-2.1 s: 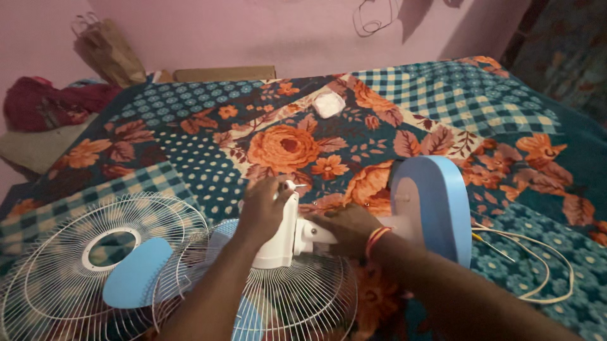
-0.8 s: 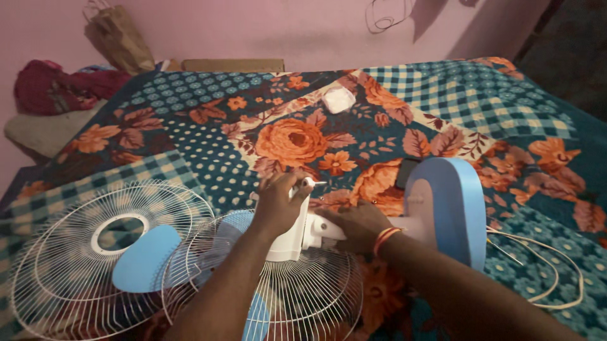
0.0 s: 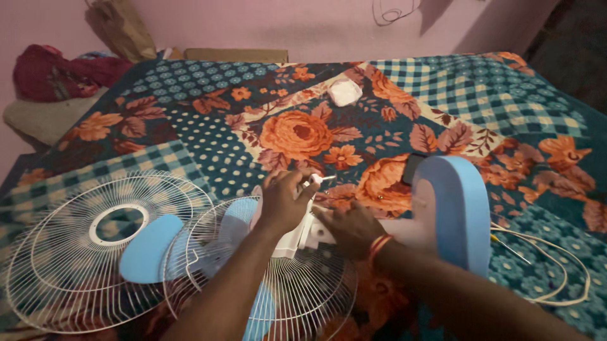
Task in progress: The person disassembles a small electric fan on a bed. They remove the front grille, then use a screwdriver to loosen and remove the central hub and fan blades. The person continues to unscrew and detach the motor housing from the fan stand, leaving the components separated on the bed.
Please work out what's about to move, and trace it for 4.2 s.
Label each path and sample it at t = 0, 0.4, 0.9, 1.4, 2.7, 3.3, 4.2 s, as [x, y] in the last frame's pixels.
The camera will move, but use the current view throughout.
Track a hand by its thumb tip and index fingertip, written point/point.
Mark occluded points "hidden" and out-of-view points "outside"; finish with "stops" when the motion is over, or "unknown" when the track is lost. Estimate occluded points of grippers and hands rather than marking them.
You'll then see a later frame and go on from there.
white and blue table fan with rear grille: [322, 233] [316, 227] [319, 234] [325, 236] [329, 237] [336, 233] [332, 238]
small white knob with metal bolt: [319, 179] [288, 179] [207, 218] [250, 205] [266, 212] [239, 211] hidden
left hand: [315, 186]/[310, 176] [281, 183]/[289, 176] [217, 206]/[207, 213] [252, 203]/[264, 207] [269, 210]/[279, 210] [247, 201]/[243, 199] [304, 223]/[290, 217]
right hand: [323, 248]/[314, 206] [327, 249]/[328, 218] [329, 251]/[331, 222] [344, 256]/[354, 230] [334, 248]/[325, 219] [354, 256]/[347, 219] [349, 255]/[349, 220]

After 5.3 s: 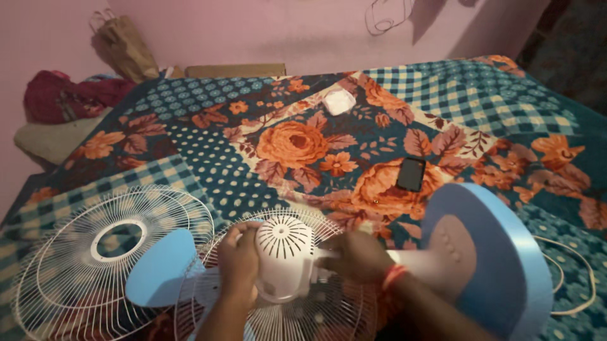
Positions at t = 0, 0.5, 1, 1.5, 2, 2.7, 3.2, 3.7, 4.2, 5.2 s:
white and blue table fan with rear grille: [326, 260] [329, 262] [341, 248] [340, 248] [337, 259] [335, 258] [336, 255] [330, 259] stops
left hand: [255, 223]/[261, 223] [284, 250]/[296, 232] [314, 245]/[320, 223] [319, 259]/[326, 228] [328, 273]/[321, 226] [250, 215]/[275, 226] [254, 218]/[261, 245] [248, 207]/[270, 235] [288, 245]/[272, 222] [297, 243]/[282, 229]
right hand: [320, 262]/[322, 250] [354, 285]/[348, 246] [353, 275]/[346, 235] [356, 273]/[346, 236] [368, 278]/[365, 252] [367, 278]/[365, 251] [364, 277]/[365, 249] [367, 294]/[360, 263] [368, 286]/[360, 256] [354, 280]/[322, 235]

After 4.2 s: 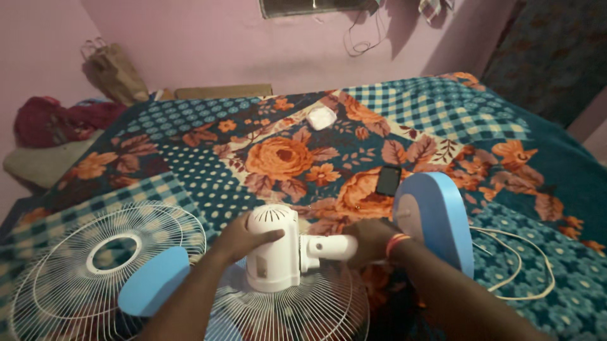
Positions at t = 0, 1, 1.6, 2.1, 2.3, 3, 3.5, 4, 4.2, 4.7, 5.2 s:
small white knob with metal bolt: hidden hidden hidden hidden hidden [295, 250] [313, 265] [321, 254] [325, 250] stops
left hand: [280, 232]/[264, 217] [287, 229]/[273, 221] [288, 228]/[270, 220] [289, 228]/[273, 217] [291, 231]/[276, 217] [299, 254]/[300, 238] [325, 269]/[315, 256] [334, 256]/[322, 246] [334, 258]/[324, 248] [338, 256]/[332, 246] [339, 257]/[321, 232]
right hand: [351, 265]/[342, 242] [338, 262]/[309, 224] [326, 255]/[320, 225] [328, 254]/[311, 227] [326, 257]/[321, 237] stops

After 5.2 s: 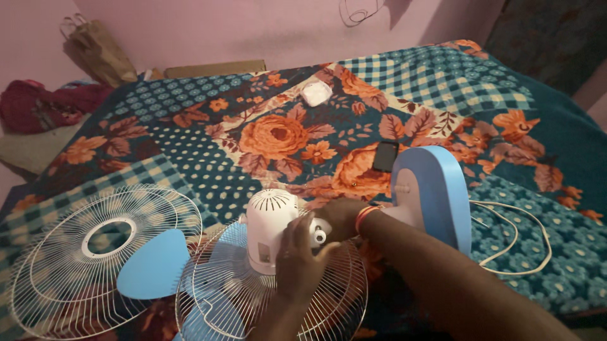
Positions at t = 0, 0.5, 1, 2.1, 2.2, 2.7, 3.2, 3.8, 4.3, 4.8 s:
left hand: [333, 243]/[315, 217] [327, 243]/[329, 223] [326, 241]/[329, 226] [333, 239]/[329, 226] [333, 240]/[319, 220] [327, 243]/[316, 231] [328, 248]/[324, 234] [323, 243]/[326, 229] [319, 244]/[323, 231] [326, 242]/[321, 231]

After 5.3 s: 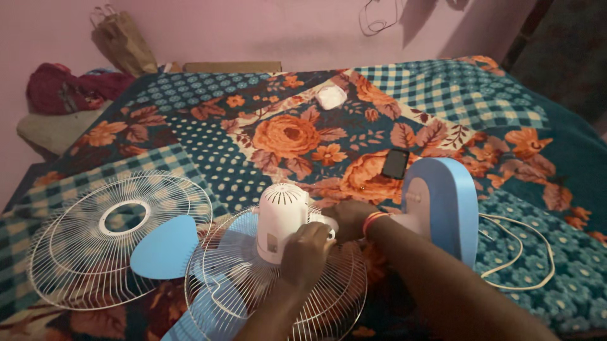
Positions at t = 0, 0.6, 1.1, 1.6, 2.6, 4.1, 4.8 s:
left hand: [332, 243]/[330, 232] [295, 227]/[239, 193] [302, 229]/[265, 220] [303, 229]/[261, 220] stops
right hand: [331, 243]/[325, 223] [328, 246]/[333, 209] [332, 244]/[346, 221] [320, 250]/[334, 234] [324, 240]/[340, 250] [326, 238]/[340, 246] [332, 234]/[320, 241]

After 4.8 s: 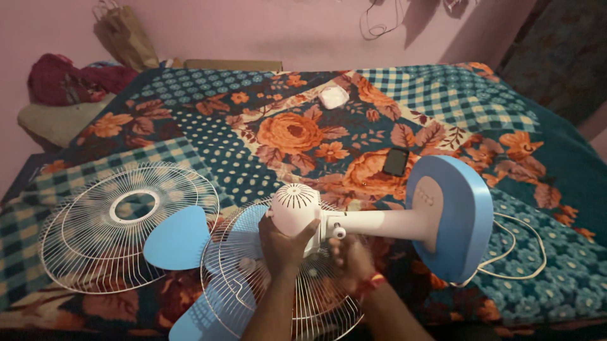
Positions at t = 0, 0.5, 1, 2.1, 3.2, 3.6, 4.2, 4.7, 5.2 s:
right hand: [341, 230]/[329, 236] [350, 223]/[334, 233] [335, 233]/[335, 237] [351, 229]/[342, 237] [337, 236]/[346, 232] [336, 239]/[352, 226] [336, 239]/[348, 236] [333, 239]/[350, 244] [332, 240]/[355, 247]

